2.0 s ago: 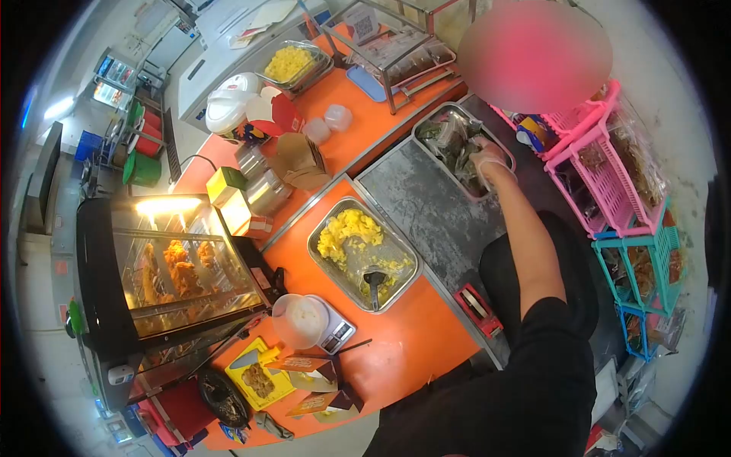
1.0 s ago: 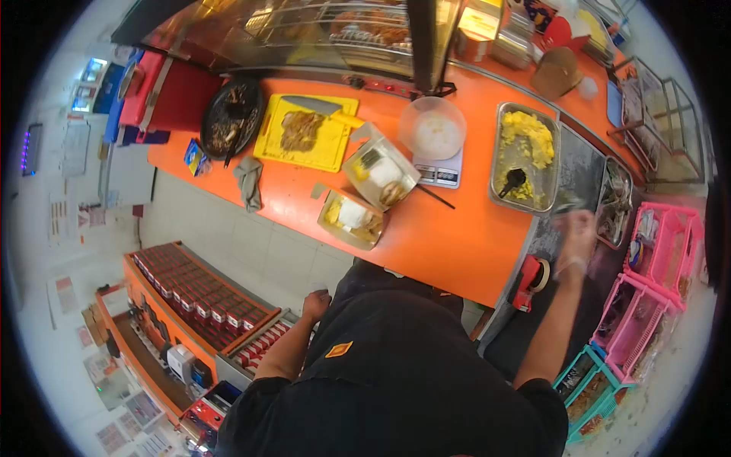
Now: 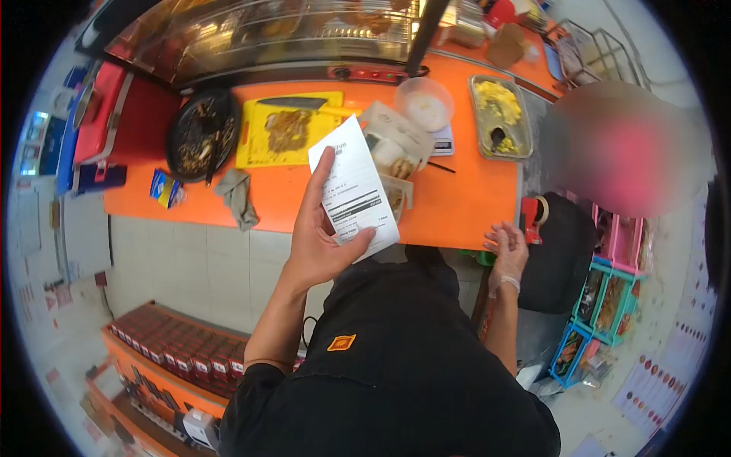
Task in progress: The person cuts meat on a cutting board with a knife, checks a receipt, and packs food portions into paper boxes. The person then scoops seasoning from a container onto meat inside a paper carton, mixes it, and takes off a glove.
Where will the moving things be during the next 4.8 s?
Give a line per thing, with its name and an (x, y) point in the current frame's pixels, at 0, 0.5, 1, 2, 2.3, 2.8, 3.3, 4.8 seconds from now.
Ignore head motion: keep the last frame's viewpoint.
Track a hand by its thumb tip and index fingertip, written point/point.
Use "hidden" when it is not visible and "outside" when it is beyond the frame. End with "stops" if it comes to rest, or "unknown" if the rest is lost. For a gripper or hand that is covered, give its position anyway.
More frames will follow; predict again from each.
white paper receipt: (354, 189) (563, 185) (623, 204) (581, 216) (560, 209) (533, 211) (396, 250) (328, 241)
orange paper meal box with rice: (395, 197) (395, 197) (395, 197) (395, 197) (395, 197) (395, 197) (395, 197) (370, 194)
small brown sauce packet: hidden hidden hidden hidden (648, 237) (642, 220) (591, 197) (378, 200)
left hand: (372, 229)/(329, 150) (563, 243)/(554, 135) (615, 249)/(626, 160) (574, 246)/(570, 171) (551, 240)/(545, 167) (533, 244)/(511, 175) (420, 267)/(365, 247) (320, 232)/(319, 223)
right hand: (502, 229)/(502, 222) (610, 266)/(610, 261) (638, 267)/(638, 264) (646, 250)/(647, 250) (646, 236)/(646, 239) (642, 218)/(644, 221) (591, 204)/(594, 209) (374, 225)/(376, 220)

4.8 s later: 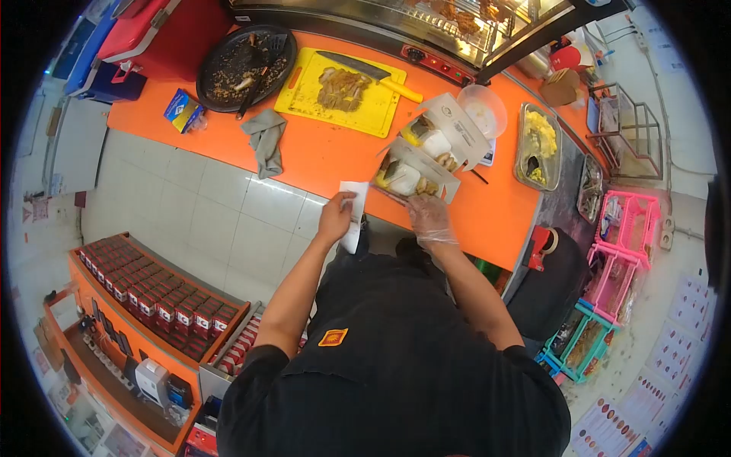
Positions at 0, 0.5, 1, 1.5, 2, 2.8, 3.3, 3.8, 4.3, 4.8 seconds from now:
white paper receipt: (354, 213) (381, 209) (387, 213) (428, 246) (444, 233) (451, 226) stops
orange paper meal box with rice: (411, 178) (417, 178) (412, 184) (472, 226) (486, 223) (494, 219) stops
orange paper meal box with rice and rolls: (440, 138) (440, 138) (445, 146) (499, 197) (514, 195) stops
small brown sauce packet: (426, 186) (435, 184) (434, 190) (490, 234) (505, 231) (517, 232) hidden hidden hidden hidden
left hand: (350, 201)/(352, 192) (384, 187)/(365, 157) (388, 186)/(377, 171) (453, 231)/(446, 206) (445, 230)/(442, 198) (444, 218)/(448, 201) (526, 138)/(532, 125) (568, 106)/(575, 85) (570, 96)/(576, 87) (565, 93)/(565, 90)
right hand: (411, 209)/(414, 205) (426, 207)/(428, 200) (454, 177)/(453, 174) (504, 224)/(505, 223) (491, 255)/(500, 250) (517, 254)/(522, 253) (587, 128)/(588, 126) (577, 93)/(573, 95) (579, 96)/(578, 97) (582, 98)/(580, 97)

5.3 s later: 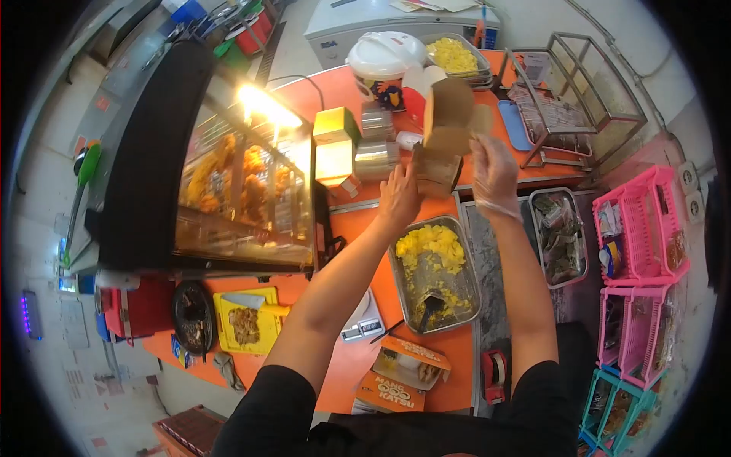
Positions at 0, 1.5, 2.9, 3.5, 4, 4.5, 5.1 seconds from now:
brown paper carton: (451, 117) (248, 377) (234, 368) (234, 356) (236, 363) (240, 359) (312, 360)
chopped meat pieces: (243, 324) (241, 327) (226, 368) (226, 358) (227, 361) (231, 360) (305, 364)
left hand: (423, 191)/(419, 167) (232, 385)/(233, 379) (216, 376)/(218, 362) (217, 365)/(218, 356) (212, 367)/(222, 354) (221, 369)/(219, 352) (263, 390)/(257, 366)
right hand: (475, 145)/(477, 136) (231, 334)/(227, 321) (231, 343)/(225, 331) (202, 354)/(200, 345) (230, 313)/(228, 304) (203, 359)/(202, 350) (300, 378)/(309, 368)

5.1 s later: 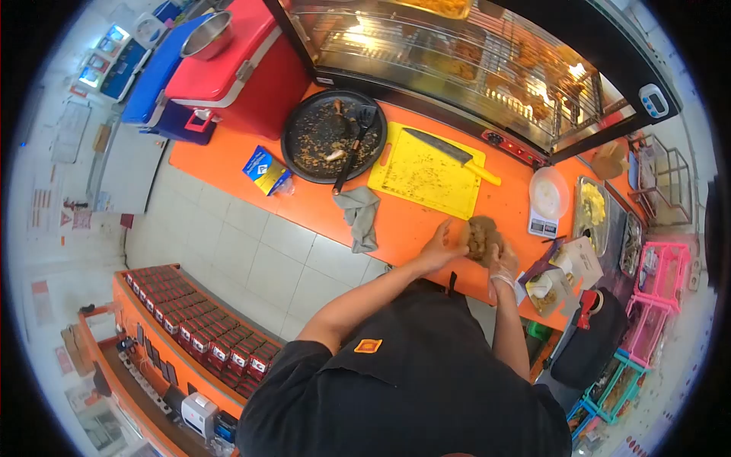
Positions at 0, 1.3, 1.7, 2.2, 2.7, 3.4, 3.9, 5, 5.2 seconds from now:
small square tub of green seasoning: hidden hidden hidden (223, 36) (223, 36) (226, 33) (167, 70) (133, 180) (140, 202)
clear square lid with white label: hidden hidden hidden (223, 34) (223, 34) (225, 31) (166, 69) (132, 180) (138, 202)
left hand: (463, 248)/(449, 220) (232, 304)/(233, 305) (197, 276)/(195, 278) (151, 228)/(153, 229) (140, 158)/(142, 160) (162, 92)/(162, 94) (170, 61)/(174, 69) (135, 174)/(140, 181) (141, 196)/(148, 204)
right hand: (488, 249)/(493, 243) (294, 186)/(297, 179) (125, 187)/(117, 185) (124, 162)/(123, 161) (165, 108)/(170, 103) (218, 38)/(229, 29) (161, 71)/(168, 70) (127, 182)/(129, 183) (132, 201)/(134, 204)

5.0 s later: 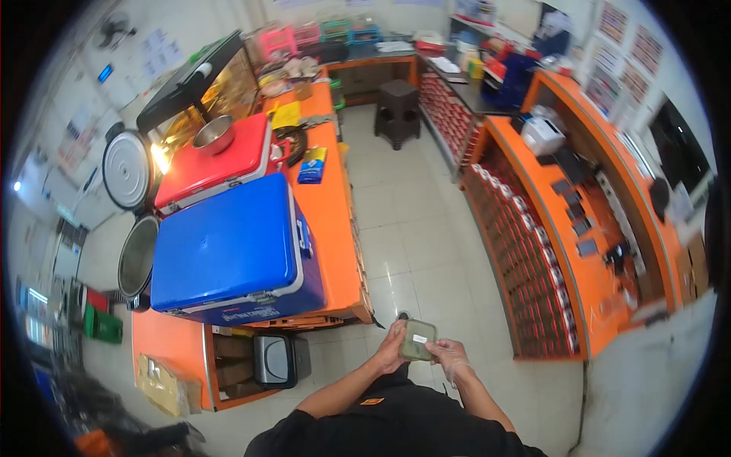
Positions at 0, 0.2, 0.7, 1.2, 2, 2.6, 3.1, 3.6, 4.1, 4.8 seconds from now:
small square tub of green seasoning: (418, 340) (432, 291) (415, 190) (375, 122) (305, 103) (303, 84) (304, 84) (298, 82) (297, 84) (298, 88)
clear square lid with white label: (419, 338) (433, 289) (415, 185) (376, 108) (313, 105) hidden hidden hidden hidden hidden
small metal spoon: hidden hidden hidden hidden (306, 101) (301, 78) stops
left hand: (402, 327)/(409, 322) (417, 279)/(422, 276) (405, 182)/(407, 185) (358, 118)/(370, 120) (290, 104)/(295, 105) (294, 84)/(296, 86) (296, 85)/(296, 87) (291, 84)/(290, 85) stops
right hand: (427, 343)/(429, 348) (439, 294)/(442, 298) (417, 196)/(408, 165) (379, 113)/(366, 104) (311, 98)/(309, 105) (305, 76)/(305, 76) (303, 75)/(302, 75) stops

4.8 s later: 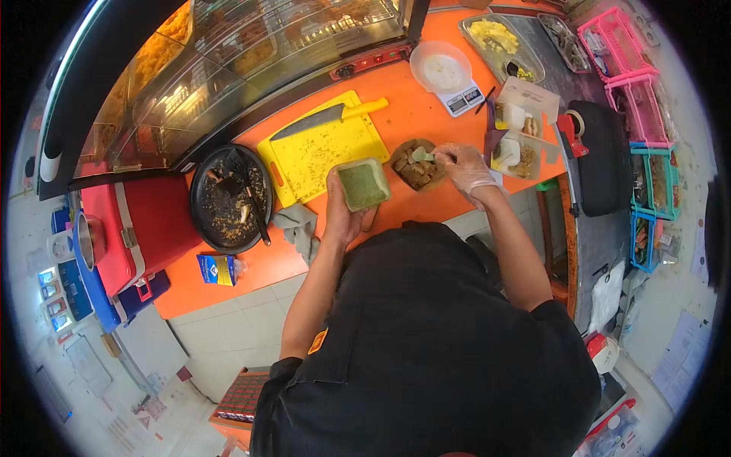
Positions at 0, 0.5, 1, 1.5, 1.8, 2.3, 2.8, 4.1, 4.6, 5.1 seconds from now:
small square tub of green seasoning: (363, 185) (340, 201) (338, 200) (335, 202) (334, 202) (333, 202) (353, 193) (355, 194) (345, 205) (360, 199)
small metal spoon: (424, 154) (421, 158) (429, 167) (441, 164) (441, 158) (442, 161) (416, 165) (428, 164) (434, 167) (370, 194)
left hand: (327, 176)/(357, 165) (303, 199)/(333, 182) (301, 200)/(331, 181) (298, 201)/(328, 182) (296, 204)/(326, 183) (297, 204)/(327, 184) (315, 189)/(347, 174) (320, 189)/(345, 174) (309, 202)/(337, 186) (331, 191)/(363, 180)
right hand: (440, 158)/(436, 156) (434, 156)/(433, 159) (443, 165)/(447, 170) (453, 163)/(458, 163) (451, 159)/(457, 160) (453, 164)/(458, 165) (430, 168)/(427, 168) (444, 161)/(443, 162) (447, 165)/(446, 164) (399, 182)/(393, 172)

